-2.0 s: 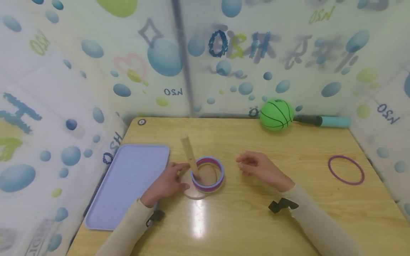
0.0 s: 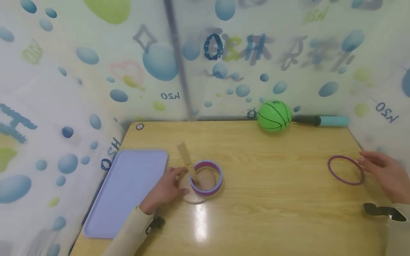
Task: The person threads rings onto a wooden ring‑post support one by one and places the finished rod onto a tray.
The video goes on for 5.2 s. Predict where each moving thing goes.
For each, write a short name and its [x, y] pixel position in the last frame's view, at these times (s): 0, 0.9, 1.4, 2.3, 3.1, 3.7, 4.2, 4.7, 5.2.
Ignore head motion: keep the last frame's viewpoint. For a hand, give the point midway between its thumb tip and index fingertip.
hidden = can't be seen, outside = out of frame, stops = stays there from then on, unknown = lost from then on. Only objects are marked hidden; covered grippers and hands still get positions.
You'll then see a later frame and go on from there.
purple ring: [346, 171] [343, 176] [337, 176] [304, 166] [272, 148] [224, 141] [191, 142] [197, 159] [203, 172]
right hand: [353, 158] [354, 168] [347, 169] [315, 159] [289, 145] [242, 134] [209, 135] [209, 150] [212, 161]

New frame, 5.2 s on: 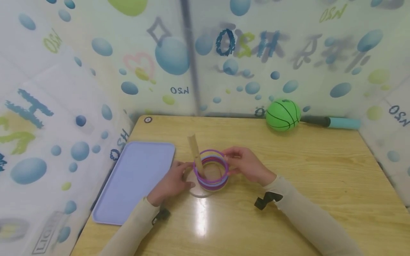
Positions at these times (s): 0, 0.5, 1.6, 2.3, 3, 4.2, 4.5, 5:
purple ring: [211, 167] [212, 171] [212, 173] [212, 173] [212, 173] [212, 171] [218, 167] [223, 157]
wooden ring post with stacked rings: [203, 175] [203, 175] [203, 175] [203, 175] [202, 175] [204, 171] [208, 168] [214, 157]
light blue tray: [136, 182] [136, 182] [136, 182] [136, 182] [138, 183] [149, 186] [159, 184] [181, 180]
left hand: [191, 174] [191, 175] [167, 172] [129, 162] [119, 168] [123, 176] [130, 176] [152, 170]
right hand: [219, 157] [220, 161] [213, 156] [194, 159] [192, 163] [197, 158] [202, 156] [210, 143]

